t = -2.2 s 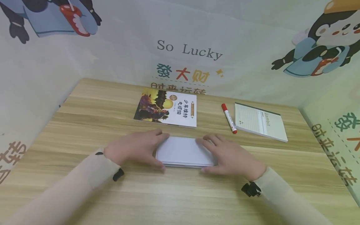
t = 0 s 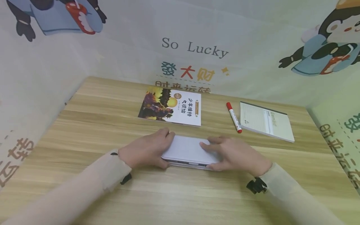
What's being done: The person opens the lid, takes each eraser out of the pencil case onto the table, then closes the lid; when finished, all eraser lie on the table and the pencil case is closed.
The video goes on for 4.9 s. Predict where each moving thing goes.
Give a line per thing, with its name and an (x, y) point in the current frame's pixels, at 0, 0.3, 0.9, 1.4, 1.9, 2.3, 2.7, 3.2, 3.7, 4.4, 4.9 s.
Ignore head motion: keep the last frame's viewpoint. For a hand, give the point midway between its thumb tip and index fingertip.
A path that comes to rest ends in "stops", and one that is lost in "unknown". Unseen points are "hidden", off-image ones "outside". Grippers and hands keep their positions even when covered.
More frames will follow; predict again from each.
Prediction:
pale lavender pencil case: (191, 152) (192, 152) (194, 152) (193, 147) (193, 142) stops
long white eraser: hidden hidden hidden (210, 148) (210, 148) (210, 148) (210, 148) (208, 147) (210, 148) (234, 143) (245, 150)
left hand: (167, 148) (168, 150) (168, 148) (163, 140) stops
right hand: (199, 152) (200, 150) (213, 146) (217, 130) (218, 120) (217, 122) (210, 132) (203, 145) (201, 142) (226, 138) (237, 143)

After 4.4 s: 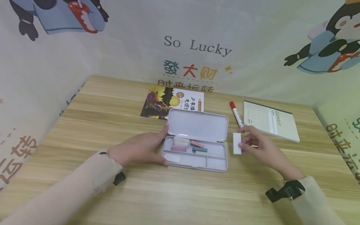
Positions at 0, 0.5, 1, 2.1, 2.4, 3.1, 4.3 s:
long white eraser: (237, 143) (249, 150) stops
blue eraser: (200, 149) (200, 149) (200, 149) (200, 149) (200, 149) (198, 149) (233, 147)
right hand: (229, 138) (240, 143) (238, 143) (218, 143) (200, 147) (192, 147) (226, 142)

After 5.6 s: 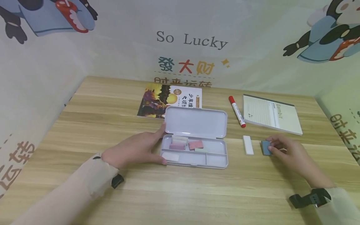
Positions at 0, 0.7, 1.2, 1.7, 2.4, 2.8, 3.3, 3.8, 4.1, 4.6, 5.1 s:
pale green eraser: (200, 150) (200, 150) (200, 150) (200, 150) (200, 149) (200, 149) (208, 147) (233, 149) (254, 148) (278, 152) (282, 151)
right hand: (257, 142) (256, 141) (228, 138) (195, 147) (191, 149) (193, 147) (201, 144) (225, 144) (244, 143) (267, 146) (271, 145)

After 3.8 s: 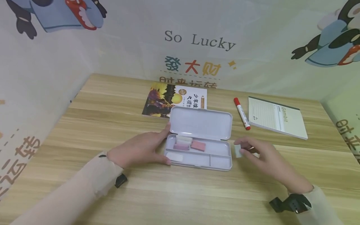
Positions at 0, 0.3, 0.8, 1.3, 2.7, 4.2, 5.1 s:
pale green eraser: (238, 151) (260, 151) (283, 155) stops
right hand: (229, 145) (249, 145) (272, 149) (275, 148) (267, 138) (191, 144) (190, 144)

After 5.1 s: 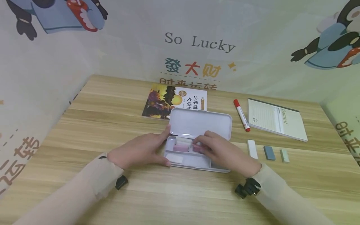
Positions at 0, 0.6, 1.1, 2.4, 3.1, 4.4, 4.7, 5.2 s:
pink eraser: (198, 148) (218, 148) (249, 149) (299, 159) stops
right hand: (190, 146) (210, 144) (240, 145) (289, 152) (289, 153) (208, 142) (188, 144) (175, 147)

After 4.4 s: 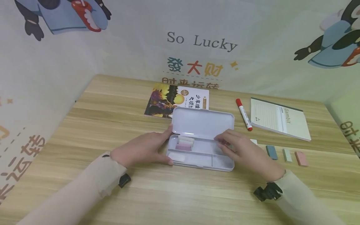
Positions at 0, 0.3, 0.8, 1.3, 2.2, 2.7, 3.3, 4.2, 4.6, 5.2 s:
light purple eraser: (183, 147) (183, 147) (181, 146) (180, 146) (188, 144) (212, 153) (245, 164) (260, 174) stops
right hand: (210, 141) (190, 143) (177, 145) (175, 146) (182, 143) (207, 148) (238, 159) (252, 167) stops

